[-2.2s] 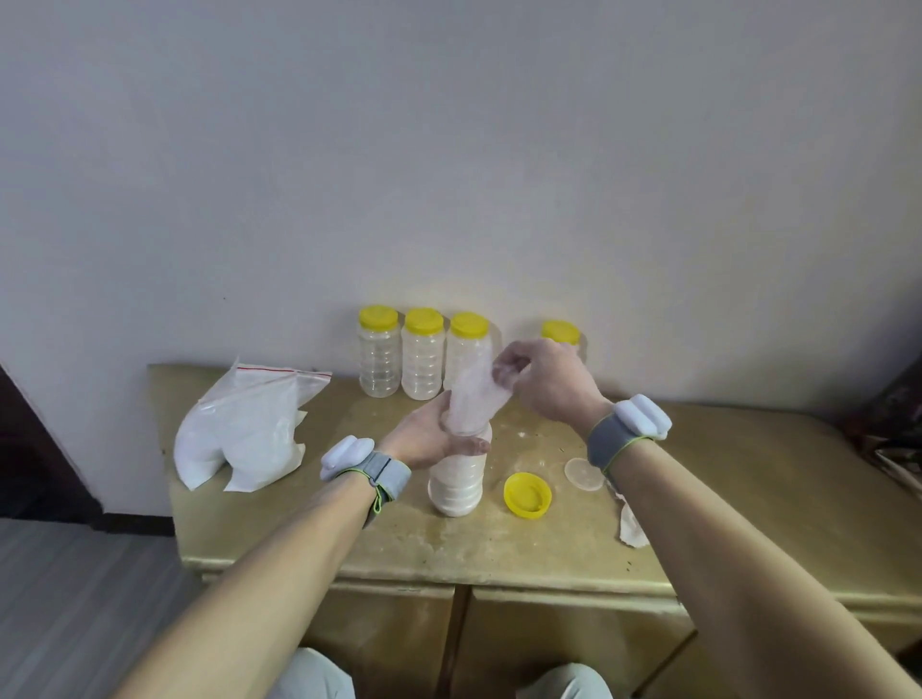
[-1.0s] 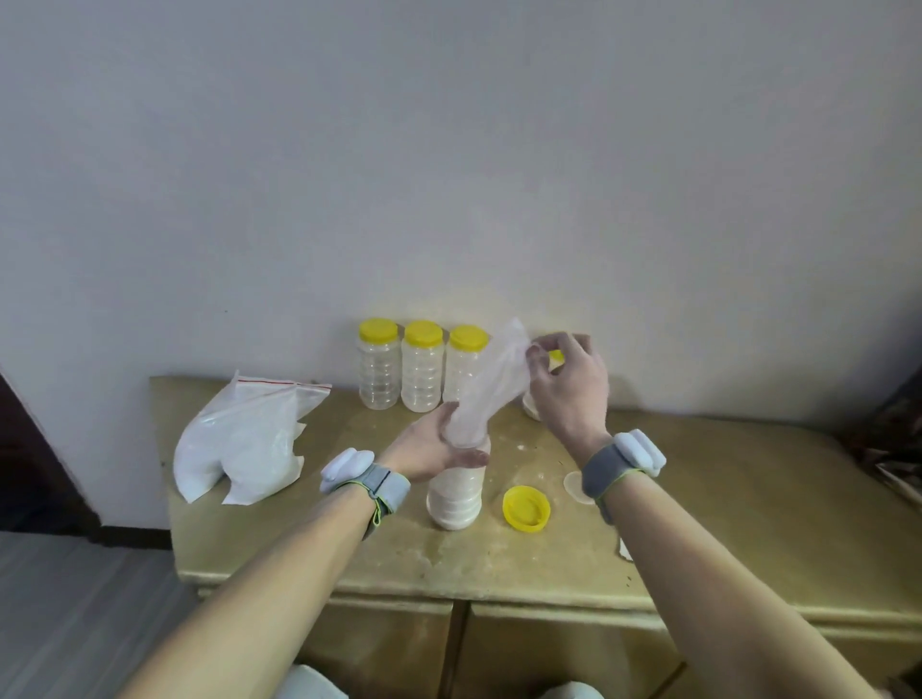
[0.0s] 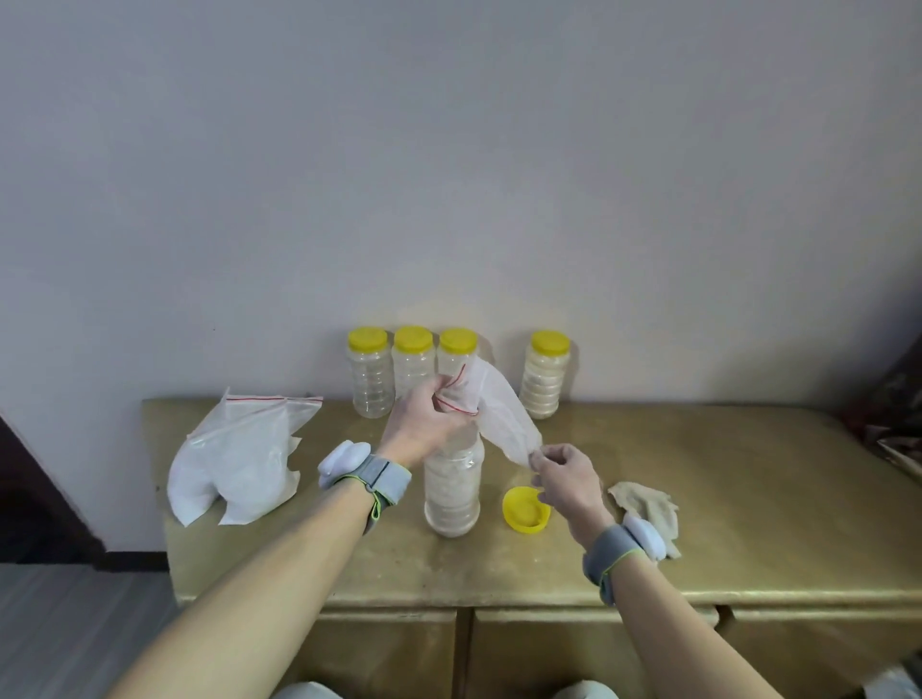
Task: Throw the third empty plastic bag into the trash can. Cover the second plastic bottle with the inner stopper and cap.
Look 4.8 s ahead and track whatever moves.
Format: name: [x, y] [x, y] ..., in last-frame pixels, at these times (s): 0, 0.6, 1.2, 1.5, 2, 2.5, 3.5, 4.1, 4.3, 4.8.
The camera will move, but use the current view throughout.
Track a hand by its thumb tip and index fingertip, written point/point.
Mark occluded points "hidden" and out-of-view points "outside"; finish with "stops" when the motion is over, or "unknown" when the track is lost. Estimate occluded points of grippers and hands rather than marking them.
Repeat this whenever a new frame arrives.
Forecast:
clear zip bag: [496, 408] [593, 444] [739, 696] outside outside outside hidden hidden hidden hidden
clear ribbed plastic bottle: [452, 487] [452, 487] [452, 487] [452, 487] [452, 487] [452, 487] [460, 469] [440, 485] [441, 492] [440, 493]
clear inner stopper: [580, 482] [580, 482] [580, 482] [580, 482] [580, 482] [580, 482] [564, 467] [479, 462] [479, 473] [477, 479]
left hand: [479, 411]/[463, 387] [578, 460]/[558, 431] [651, 599]/[655, 576] [655, 600]/[655, 575] [645, 612]/[655, 575] [588, 512]/[600, 492] [489, 489]/[455, 449] [446, 524]/[433, 464] stops
right hand: [531, 453]/[536, 457] [586, 461]/[607, 479] outside outside outside [625, 519]/[626, 509] [556, 470]/[559, 478] [474, 446]/[469, 429] [478, 457]/[467, 445] [469, 462]/[465, 440]

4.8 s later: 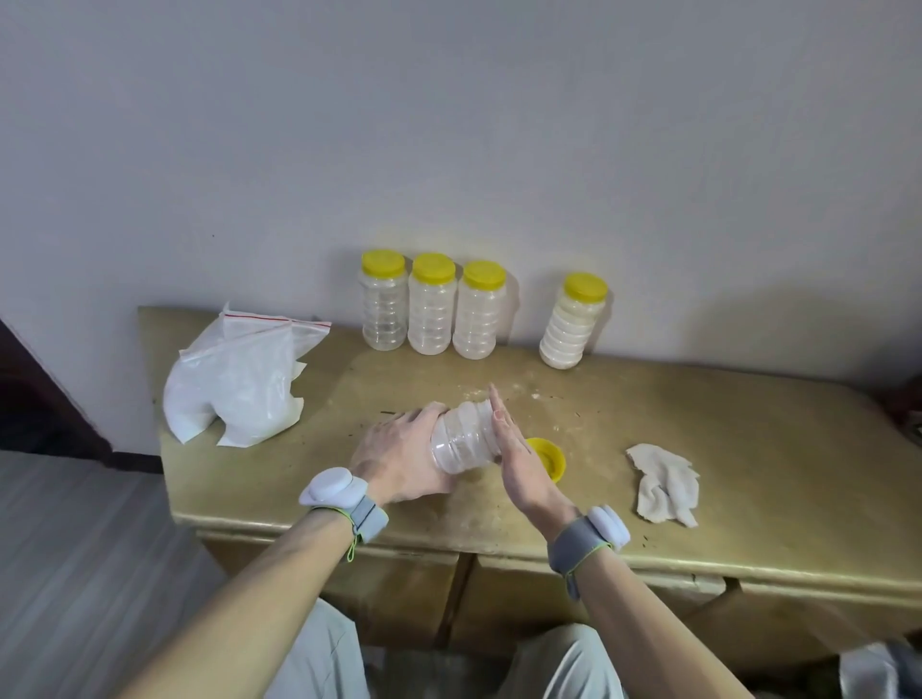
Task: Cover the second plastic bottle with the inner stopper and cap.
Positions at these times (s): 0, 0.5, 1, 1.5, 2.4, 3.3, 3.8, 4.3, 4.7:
clear ribbed plastic bottle: [454, 440] [459, 443] [461, 447] [460, 449] [458, 448] [455, 448] [455, 445] [451, 446] [473, 391]
yellow bottle cap: [547, 460] [533, 460] [523, 437] [512, 439] [505, 439] [499, 437] [497, 435] [491, 422] [489, 334]
left hand: [456, 474]/[450, 407] [458, 477]/[451, 408] [460, 481]/[456, 413] [460, 481]/[459, 414] [460, 484]/[455, 416] [462, 481]/[454, 409] [458, 481]/[450, 416] [456, 477]/[443, 423] [512, 397]/[469, 357]
right hand: [489, 411]/[486, 386] [510, 474]/[549, 437] [500, 469]/[521, 415] [498, 433]/[499, 427] [523, 407]/[514, 415] [506, 411]/[502, 418] [490, 395]/[499, 426] [467, 403]/[474, 415] [554, 396]/[550, 432]

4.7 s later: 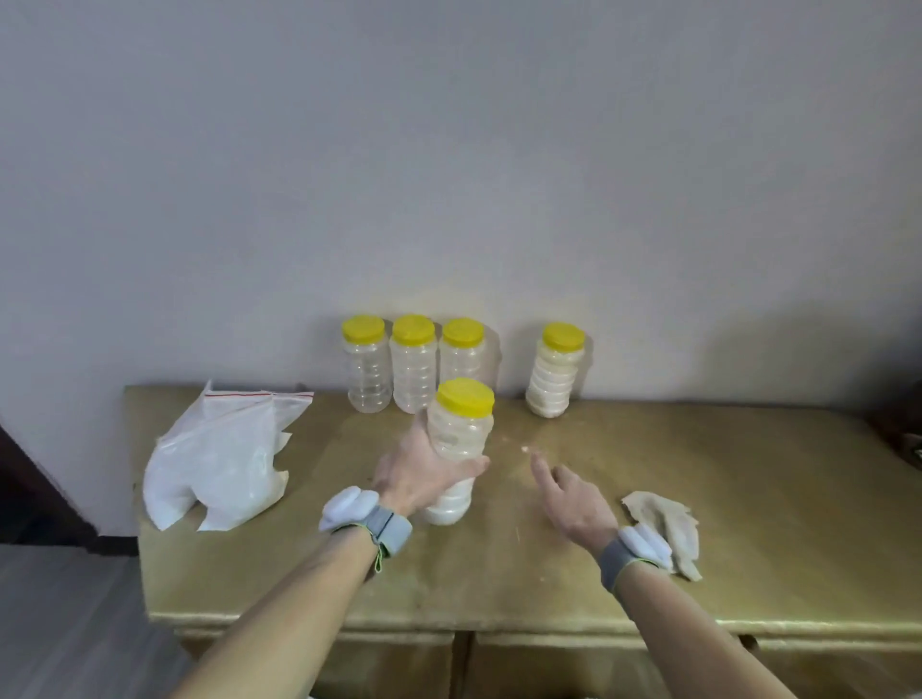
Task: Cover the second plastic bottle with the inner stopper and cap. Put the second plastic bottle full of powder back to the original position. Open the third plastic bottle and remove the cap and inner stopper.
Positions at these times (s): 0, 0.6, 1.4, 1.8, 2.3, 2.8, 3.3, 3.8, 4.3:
clear ribbed plastic bottle: [455, 454] [505, 385] [501, 370] stops
yellow bottle cap: [465, 396] [515, 348] [507, 331] stops
clear ribbed plastic bottle: [461, 362] [461, 362] [461, 362] [461, 362] [466, 381] [460, 405] [451, 486] [396, 488] [403, 542]
yellow bottle cap: [462, 331] [462, 331] [462, 331] [462, 331] [469, 331] [465, 353] [436, 413] [418, 445] [463, 540]
left hand: [492, 460]/[448, 420] [545, 385]/[488, 368] [528, 410]/[512, 400] [511, 392]/[511, 381] [485, 347]/[474, 327] [489, 369]/[464, 340] [472, 421]/[441, 401] [439, 494]/[387, 458] [440, 576]/[435, 505]
right hand: [537, 453]/[539, 489] [539, 472]/[554, 492] [539, 471]/[554, 491] [539, 471]/[551, 491] [544, 471]/[552, 491] [539, 469]/[550, 488] [464, 551]/[474, 518] [459, 537]/[451, 525] [440, 513]/[449, 534]

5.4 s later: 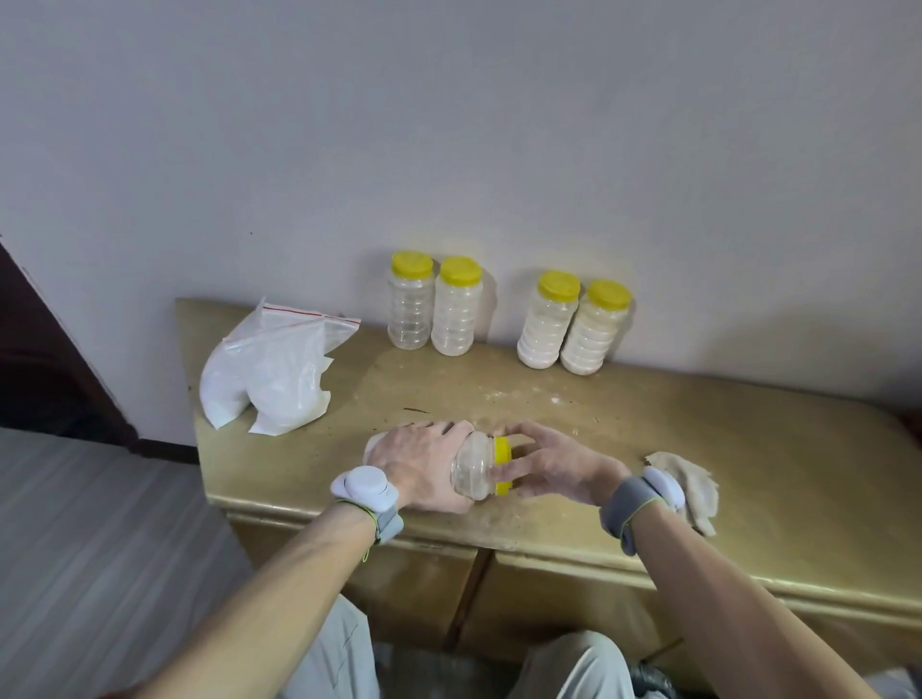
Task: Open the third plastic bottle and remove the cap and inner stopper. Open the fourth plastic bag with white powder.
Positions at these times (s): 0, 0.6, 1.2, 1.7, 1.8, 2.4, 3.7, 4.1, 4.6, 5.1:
clear ribbed plastic bottle: [441, 463] [448, 460] [450, 467] [445, 467] [444, 466] [447, 466] [514, 409] stops
yellow bottle cap: [501, 466] [553, 445] [565, 457] [576, 468] stops
clear inner stopper: hidden [498, 464] [501, 473] [499, 475] [498, 474] [503, 472] [611, 456] [602, 457] stops
zip bag of white powder: [284, 382] [284, 382] [284, 382] [284, 382] [284, 382] [284, 382] [284, 382] [284, 382] [289, 388] [395, 434]
left hand: [477, 494]/[472, 432] [474, 497]/[468, 435] [473, 500]/[470, 443] [468, 502]/[465, 445] [467, 501]/[465, 444] [467, 499]/[465, 445] [472, 463]/[449, 386] [293, 361]/[277, 317] [280, 329]/[278, 341] [378, 386]/[377, 387]
right hand: [492, 480]/[490, 445] [533, 459]/[560, 431] [514, 468]/[511, 474] [505, 473]/[504, 478] [506, 472]/[504, 478] [508, 469]/[506, 477] [570, 466]/[592, 498] [391, 474]/[407, 480] [383, 484]/[405, 483] [404, 443]/[418, 462]

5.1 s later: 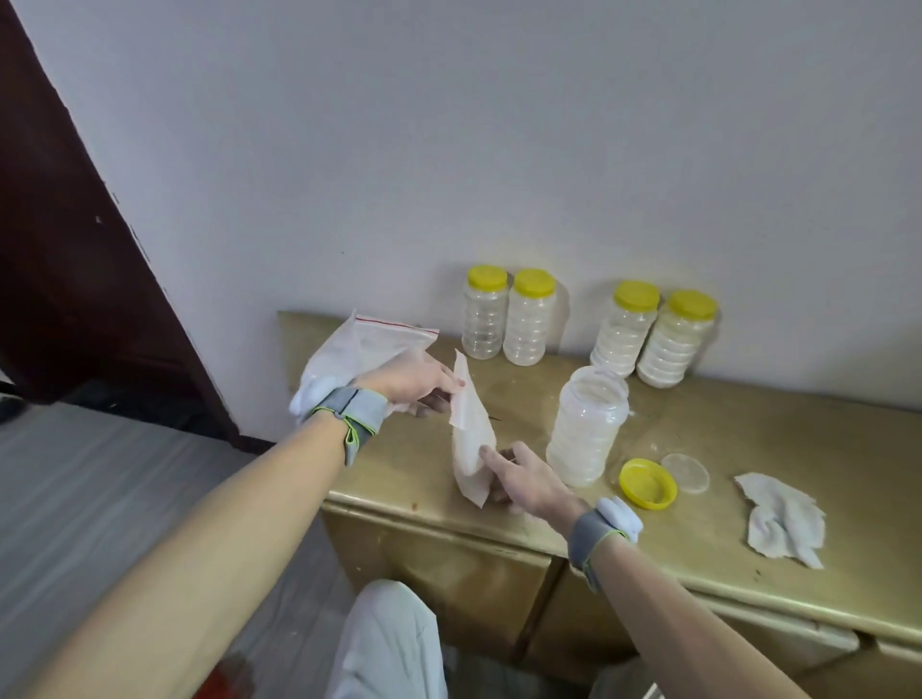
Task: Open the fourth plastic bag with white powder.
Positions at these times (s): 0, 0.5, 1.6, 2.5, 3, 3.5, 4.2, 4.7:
zip bag of white powder: [470, 437] [499, 452] [500, 449] [502, 451] [497, 452] [495, 453] [484, 452] [489, 456]
left hand: [456, 390]/[456, 390] [542, 426]/[531, 432] [539, 431]/[532, 436] [538, 415]/[530, 428] [535, 416]/[523, 427] [531, 411]/[523, 428] [521, 412]/[520, 419] [517, 423]/[519, 431]
right hand: [479, 445]/[492, 465] [519, 454]/[544, 451] [535, 438]/[546, 456] [534, 429]/[540, 440] [524, 432]/[533, 446] [530, 436]/[530, 441] [524, 435]/[525, 438] [523, 424]/[529, 434]

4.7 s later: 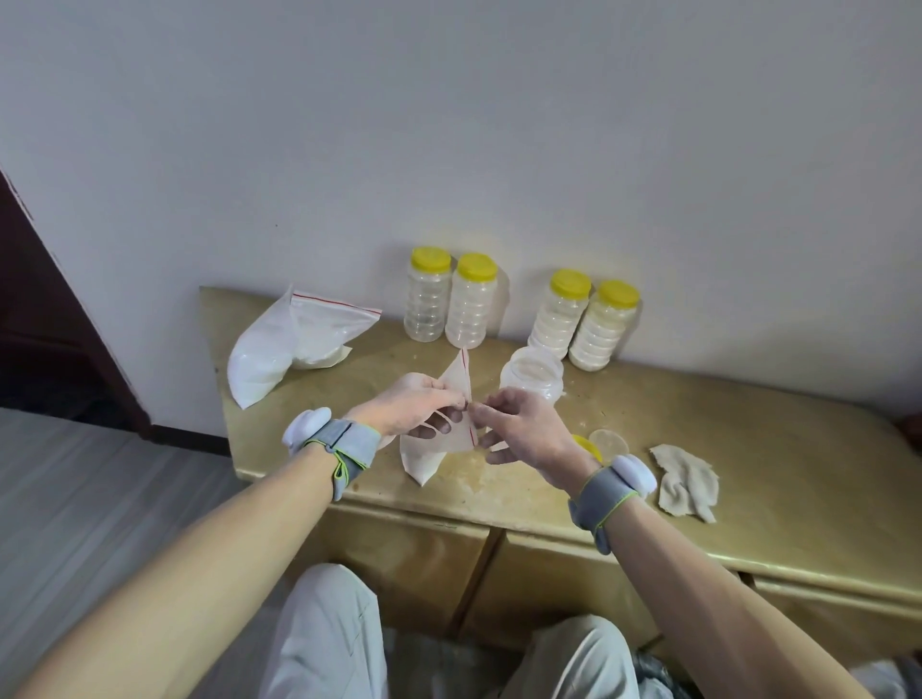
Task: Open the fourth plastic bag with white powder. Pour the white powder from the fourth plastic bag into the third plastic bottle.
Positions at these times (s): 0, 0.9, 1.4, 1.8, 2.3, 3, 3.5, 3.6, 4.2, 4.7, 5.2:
zip bag of white powder: [436, 431] [424, 422] [420, 425] [420, 430] [418, 401] [418, 409] [414, 420] [416, 398] [497, 277] [616, 312] [601, 325]
left hand: [462, 402]/[464, 410] [401, 375]/[400, 383] [406, 360]/[392, 371] [421, 372]/[408, 373] [379, 350]/[370, 351] [462, 409]/[396, 328] [436, 372]/[436, 391] [438, 336]/[435, 370] [489, 214]/[502, 223] [572, 288]/[552, 320] [549, 347]/[535, 348]
right hand: [469, 401]/[474, 412] [462, 383]/[467, 399] [449, 381]/[466, 382] [435, 377]/[446, 376] [475, 357]/[475, 356] [448, 473]/[456, 461] [441, 474]/[452, 457] [435, 463]/[452, 457] [525, 259]/[473, 270] [630, 293]/[623, 306] [618, 287]/[642, 295]

